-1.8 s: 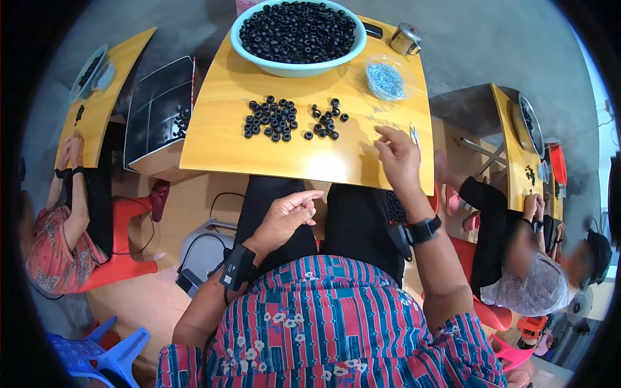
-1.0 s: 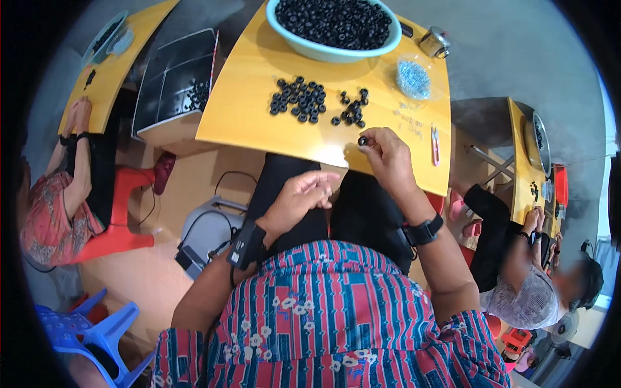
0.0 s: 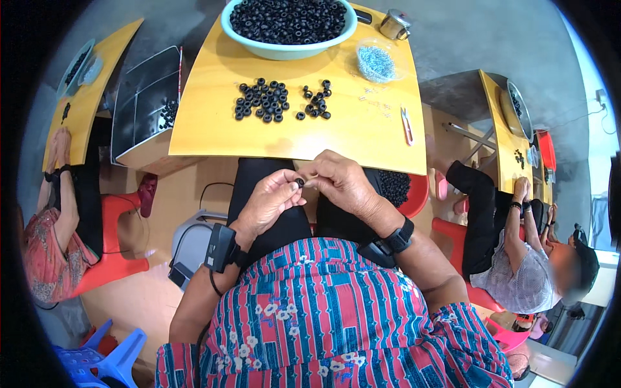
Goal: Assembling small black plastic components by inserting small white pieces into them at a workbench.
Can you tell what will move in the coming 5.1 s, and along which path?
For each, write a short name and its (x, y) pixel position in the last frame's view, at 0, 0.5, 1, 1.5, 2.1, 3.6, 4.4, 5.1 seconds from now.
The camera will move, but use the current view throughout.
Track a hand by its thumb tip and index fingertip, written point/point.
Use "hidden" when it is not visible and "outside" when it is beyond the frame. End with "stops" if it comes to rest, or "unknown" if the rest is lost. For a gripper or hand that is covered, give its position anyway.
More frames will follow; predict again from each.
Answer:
small black plastic plug: hidden hidden hidden hidden hidden hidden (342, 94) (325, 148)
small whitish insert: hidden hidden (368, 116) (335, 146) (302, 167) (301, 186) (302, 185) (299, 177)
right hand: (313, 180)/(308, 168) (371, 118)/(375, 116) (372, 119)/(373, 117) (343, 148)/(343, 145) (313, 172)/(308, 168) (349, 89)/(344, 84) (346, 97)/(341, 91) (330, 153)/(328, 143)

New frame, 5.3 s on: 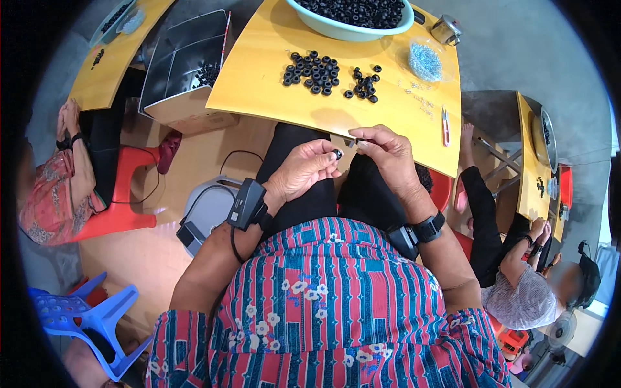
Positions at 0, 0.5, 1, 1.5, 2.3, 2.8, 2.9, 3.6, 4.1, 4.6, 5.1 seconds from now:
small black plastic plug: (357, 142) (356, 140) (351, 146) (347, 147) (346, 147) (345, 149) (345, 149) hidden hidden hidden hidden
left hand: (330, 155)/(336, 152) (332, 154)/(338, 151) (332, 155)/(338, 151) (333, 154)/(339, 152) (335, 153)/(340, 151) (333, 152)/(339, 150) (333, 152)/(340, 150) (334, 152)/(339, 148) (335, 153)/(341, 149) (339, 158)/(344, 151) (340, 164)/(342, 156)
right hand: (360, 146)/(355, 132) (357, 146)/(352, 136) (354, 149)/(349, 140) (352, 148)/(344, 139) (348, 149)/(343, 139) (347, 152)/(341, 142) (349, 152)/(342, 142) (345, 153)/(341, 144) (348, 150)/(342, 142) stops

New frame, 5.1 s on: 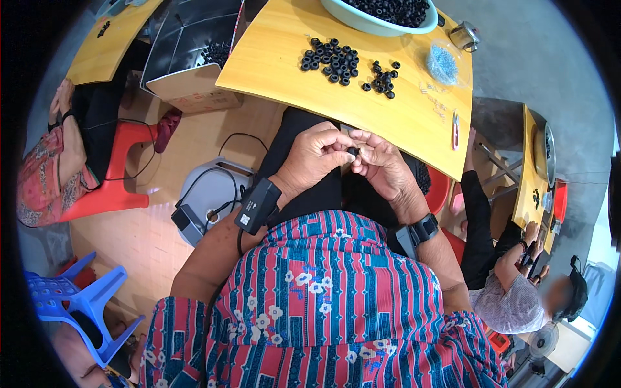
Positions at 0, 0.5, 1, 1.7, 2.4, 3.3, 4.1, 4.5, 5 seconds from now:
right hand: (361, 146)/(352, 135) (360, 151)/(348, 157) (358, 153)/(350, 157) (360, 151)/(356, 145) (361, 151)/(356, 147) (360, 149)/(349, 159) (358, 151)/(345, 154) (357, 150)/(344, 155) (353, 156)/(345, 153)

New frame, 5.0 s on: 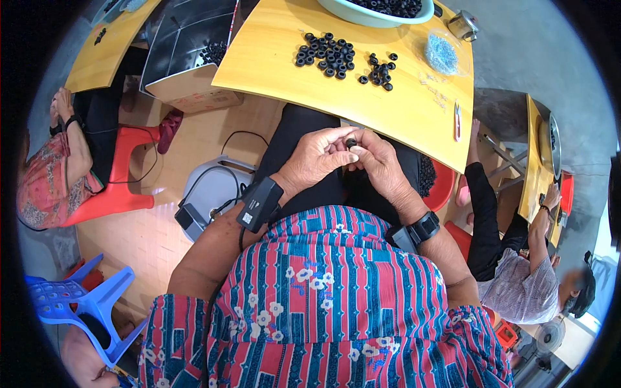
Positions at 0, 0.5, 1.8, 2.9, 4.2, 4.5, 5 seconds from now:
black plastic ring: (391, 66) (391, 66) (391, 66) (391, 66) (407, 89) (405, 88) (391, 91)
left hand: (352, 157)/(354, 133) (353, 153)/(358, 133) (353, 148)/(360, 133) (343, 153)/(353, 139) (353, 159)/(363, 142) stops
right hand: (353, 150)/(346, 147) (355, 153)/(348, 142) (354, 147)/(348, 138) (451, 124)/(451, 118) (403, 99)/(403, 94) (398, 102)/(403, 95) (384, 104)/(390, 97)

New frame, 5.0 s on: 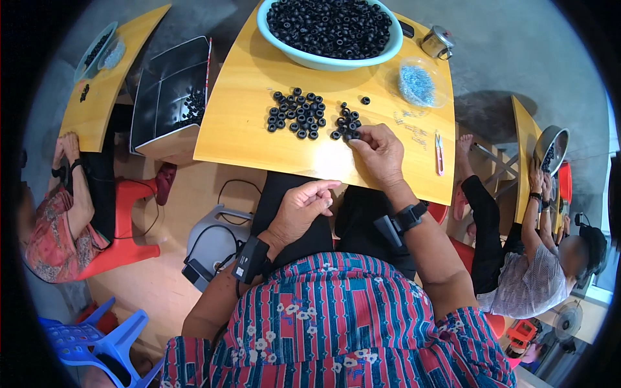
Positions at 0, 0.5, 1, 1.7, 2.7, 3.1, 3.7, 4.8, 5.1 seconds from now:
black plastic ring: (355, 135) (356, 149) (333, 184) (324, 184) (325, 181) (317, 181) (320, 183) (321, 188) (316, 186)
small whitish insert: hidden hidden hidden hidden hidden hidden (385, 147) (328, 180) (324, 178)
left hand: (330, 201)/(339, 186) (324, 196)/(332, 180) (321, 185)/(328, 177) (314, 183)/(319, 182) (311, 183)/(315, 179) (306, 179)/(310, 176) (312, 182)/(318, 177) (321, 183)/(327, 181) (318, 181)/(325, 177)
right hand: (355, 143)/(359, 135) (352, 154)/(354, 142) (337, 186)/(332, 173) (415, 152)/(416, 145) (417, 147)/(420, 147) (409, 150)/(411, 151) (386, 152)/(384, 148) (331, 184)/(329, 174) (329, 182)/(330, 177)

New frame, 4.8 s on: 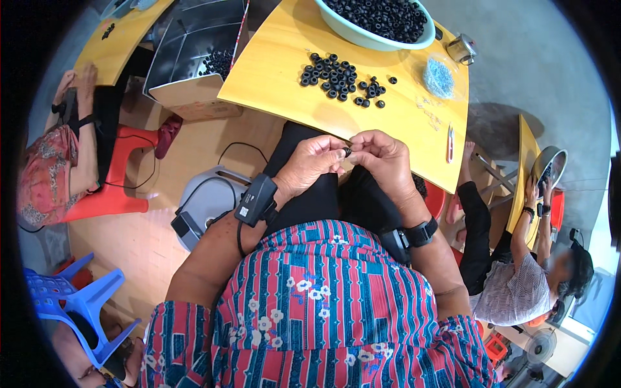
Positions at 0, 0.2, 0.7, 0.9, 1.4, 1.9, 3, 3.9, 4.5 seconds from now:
black plastic ring: (346, 151) (343, 148) (340, 151) (344, 152) (344, 158) (345, 156) (334, 161) (348, 165) (349, 165)
small black plastic plug: hidden hidden hidden hidden hidden (361, 131) (344, 161) (356, 164) (356, 163)
small whitish insert: (349, 150) (346, 147) (341, 151) (345, 152) (345, 158) (346, 156) hidden (350, 166) (351, 165)
left hand: (341, 153)/(346, 152) (339, 149)/(346, 148) (336, 148)/(343, 148) (340, 152)/(344, 152) (341, 158)/(344, 157) (341, 156)/(345, 153) (328, 165)/(335, 159) (342, 167)/(348, 163) (344, 166)/(349, 164)
right hand: (352, 154)/(352, 145) (350, 153)/(352, 147) (366, 130)/(362, 125) (385, 91)/(385, 85) (380, 83)/(379, 88) (363, 137)/(358, 126) (345, 165)/(345, 159) (362, 165)/(363, 155) (359, 165)/(362, 158)

